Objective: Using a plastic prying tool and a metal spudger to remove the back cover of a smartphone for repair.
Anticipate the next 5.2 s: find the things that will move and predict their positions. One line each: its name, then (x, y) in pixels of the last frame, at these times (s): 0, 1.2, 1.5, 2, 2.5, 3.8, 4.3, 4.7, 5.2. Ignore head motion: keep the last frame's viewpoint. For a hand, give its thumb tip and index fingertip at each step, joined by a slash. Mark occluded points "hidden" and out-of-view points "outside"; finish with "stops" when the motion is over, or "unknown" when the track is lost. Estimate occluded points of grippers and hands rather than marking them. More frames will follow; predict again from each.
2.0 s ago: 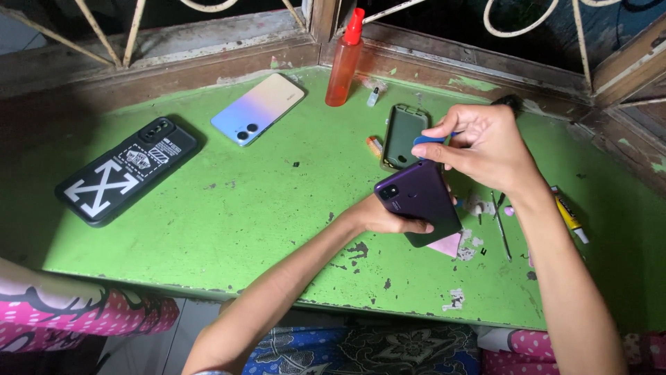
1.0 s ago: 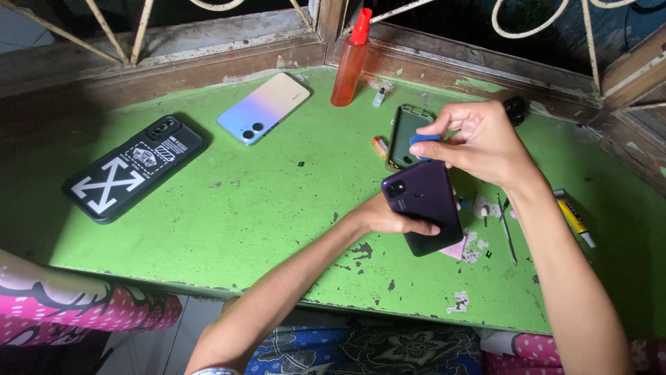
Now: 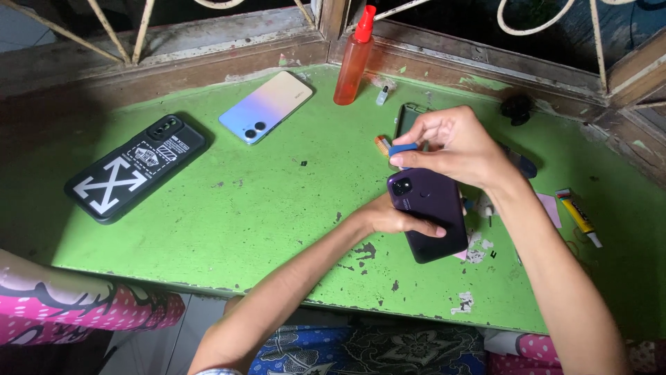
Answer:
dark purple smartphone: (429, 214) (423, 216) (419, 218) (413, 213) (410, 215) (406, 188) stops
blue plastic prying pick: (403, 150) (394, 144) (394, 138) hidden hidden (453, 166) stops
left hand: (450, 242)/(463, 202) (444, 227)/(456, 198) (440, 220)/(449, 195) (412, 159)/(439, 180) (406, 155)/(440, 186) (383, 136)/(429, 162) (392, 129)/(435, 149) (389, 138)/(437, 153) (393, 137)/(440, 151)
right hand: (391, 165)/(393, 147) (379, 153)/(381, 142) (378, 146)/(382, 133) (398, 135)/(402, 127) (403, 146)/(406, 143) (421, 158)/(429, 148) (413, 161)/(429, 145) (404, 173)/(430, 147) (405, 172)/(433, 149)

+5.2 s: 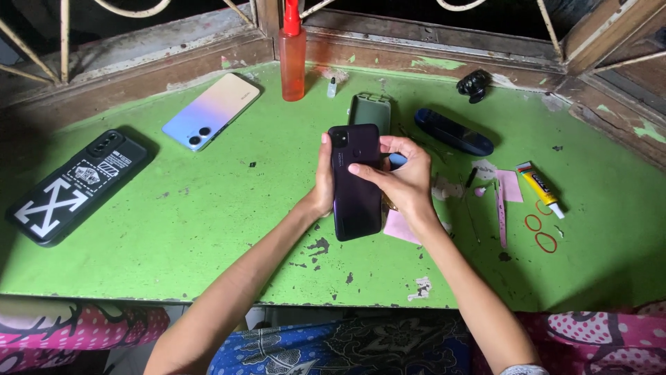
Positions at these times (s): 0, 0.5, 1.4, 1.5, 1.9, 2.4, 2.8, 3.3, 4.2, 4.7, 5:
dark purple smartphone: (356, 182) (344, 172) (320, 150) (322, 150) (334, 138) (318, 132) (319, 133) (315, 132) (319, 133) (318, 139) (319, 141)
blue plastic prying pick: (396, 159) (390, 161) (378, 177) (381, 175) (396, 165) (396, 144) (396, 139) (373, 152) (368, 156) stops
left hand: (329, 132)/(382, 141) (299, 135)/(363, 134) (268, 135)/(322, 125) (272, 129)/(325, 123) (345, 139)/(343, 125) (333, 129)/(325, 127) (337, 130)/(312, 123) (333, 125)/(304, 123) (337, 124)/(316, 128) (342, 144)/(319, 138) (340, 149)/(318, 142)
right hand: (348, 166)/(378, 139) (343, 165)/(364, 141) (342, 199)/(356, 164) (344, 198)/(360, 163) (363, 174)/(365, 158) (395, 149)/(389, 117) (388, 144)/(389, 130) (379, 151)/(369, 152) (379, 157)/(370, 158) (380, 155)/(370, 155) (383, 160)/(376, 158)

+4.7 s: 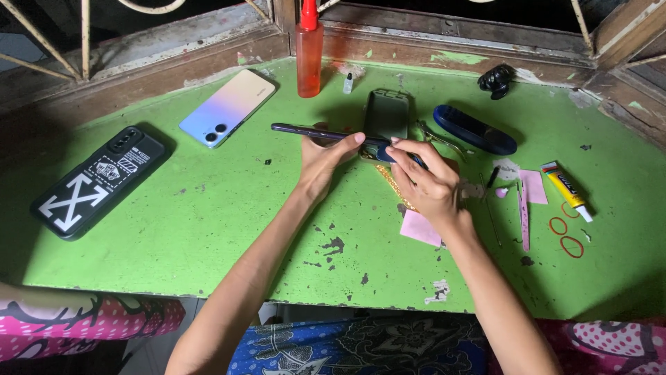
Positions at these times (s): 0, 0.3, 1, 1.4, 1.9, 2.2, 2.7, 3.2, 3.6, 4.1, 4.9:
blue plastic prying pick: (386, 153) (389, 155) (390, 150) (392, 154) (393, 154) (394, 153) (397, 140) (363, 160) (355, 162) stops
left hand: (357, 141)/(333, 134) (355, 145)/(332, 138) (361, 136)/(333, 127) (369, 144)/(345, 134) (376, 145)/(348, 129) (374, 153)/(349, 138) (371, 140)/(338, 124) (386, 156)/(359, 145) (386, 156)/(354, 141) (387, 156)/(357, 135) (387, 156)/(362, 131)
right hand: (397, 152)/(387, 152) (400, 157)/(392, 155) (397, 154)/(388, 149) (399, 159)/(392, 154) (398, 158)/(392, 154) (398, 157)/(393, 154) (403, 142)/(401, 142) (373, 160)/(366, 165) (364, 159)/(363, 172) (362, 164)/(362, 177) (359, 164)/(355, 174)

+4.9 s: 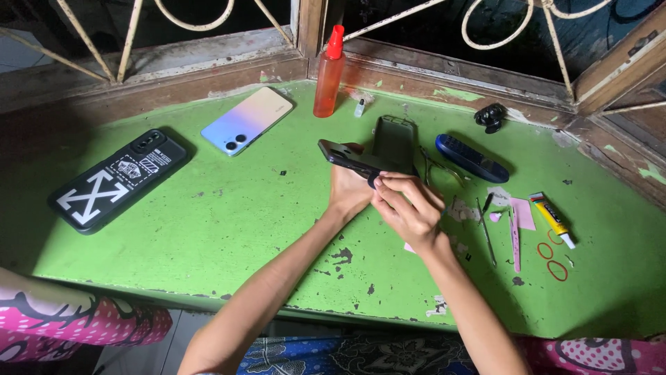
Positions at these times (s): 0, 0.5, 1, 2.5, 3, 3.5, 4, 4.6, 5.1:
dark purple smartphone: (354, 161) (356, 159) (358, 160) (364, 167) (372, 169) (372, 178) (377, 177) (378, 175) (384, 178)
blue plastic prying pick: (374, 180) (373, 180) (374, 180) (383, 189) (349, 193) (354, 194) (366, 193) (365, 193) (375, 197)
left hand: (397, 175)/(373, 151) (396, 178)/(375, 155) (401, 180)/(378, 153) (394, 180)/(356, 149) (382, 175)/(360, 150) (373, 168)/(366, 151) (373, 169)/(374, 153) (374, 168)/(374, 155) (381, 170)/(377, 159)
right hand: (379, 178)/(375, 187) (377, 178)/(377, 192) (382, 178)/(380, 192) (383, 187)/(387, 196) (358, 188)/(353, 201) (361, 190)/(357, 203) (372, 187)/(369, 207) (374, 188)/(372, 208) (380, 191)/(375, 211)

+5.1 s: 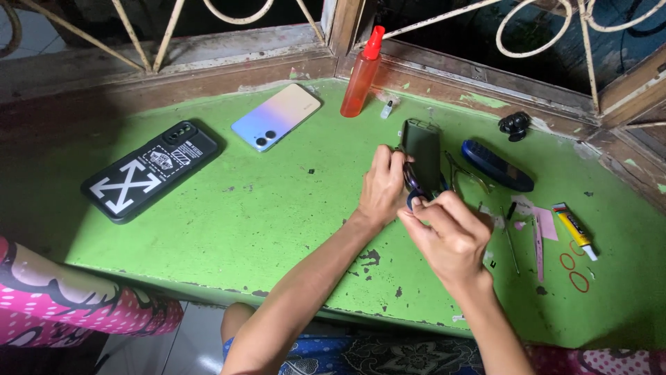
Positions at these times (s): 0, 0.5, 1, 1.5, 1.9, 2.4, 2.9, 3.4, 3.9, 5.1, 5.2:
dark purple smartphone: (413, 180) (418, 180) (412, 180) (394, 158) (402, 162) (404, 164) (405, 166) (402, 162) (390, 156) (433, 180) (427, 182)
blue plastic prying pick: (414, 200) (421, 201) (461, 160) (473, 146) (470, 180) (459, 199) (456, 197) (453, 195) (450, 194) hidden hidden
left hand: (410, 172)/(408, 161) (418, 183)/(410, 163) (437, 204)/(410, 156) (415, 163)/(404, 146) (397, 160)/(416, 147) (393, 159)/(419, 155) (393, 160)/(418, 160) (398, 158)/(417, 153) (426, 173)/(380, 125) (406, 164)/(398, 135) (421, 152)/(415, 142)
right hand: (420, 194)/(414, 214) (429, 195)/(417, 215) (459, 162)/(463, 146) (479, 183)/(485, 164) (427, 199)/(439, 170) (434, 199)/(425, 198) (442, 199)/(428, 195) (441, 194)/(427, 191) (448, 187)/(443, 157) (434, 206)/(426, 194) (427, 210)/(419, 201)

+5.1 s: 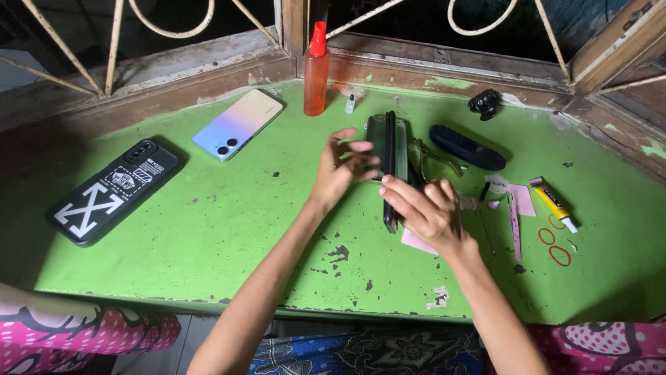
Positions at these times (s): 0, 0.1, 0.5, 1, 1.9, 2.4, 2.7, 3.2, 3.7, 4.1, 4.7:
dark purple smartphone: (390, 171) (386, 173) (380, 177) (371, 164) (344, 142) (348, 145) (355, 148) (355, 147) (353, 145) (355, 146) (358, 147)
blue plastic prying pick: hidden hidden hidden hidden (421, 167) (406, 177) (400, 177) (412, 181) (415, 181) (409, 166) (404, 172)
left hand: (364, 158)/(355, 130) (373, 144)/(373, 135) (376, 162)/(381, 159) (359, 142)/(374, 155) (311, 134)/(353, 145) (316, 137)/(355, 147) (327, 138)/(358, 151) (331, 137)/(353, 147) (335, 133)/(349, 144) (330, 137)/(351, 147) (337, 136)/(349, 144)
right hand: (395, 196)/(384, 186) (390, 202)/(379, 194) (386, 206)/(375, 199) (408, 190)/(390, 161) (414, 178)/(410, 153) (408, 170)/(405, 155) (395, 177)/(399, 167) (412, 182)/(406, 175) (411, 185)/(404, 179) (408, 169)/(407, 154) (401, 173)/(404, 175)

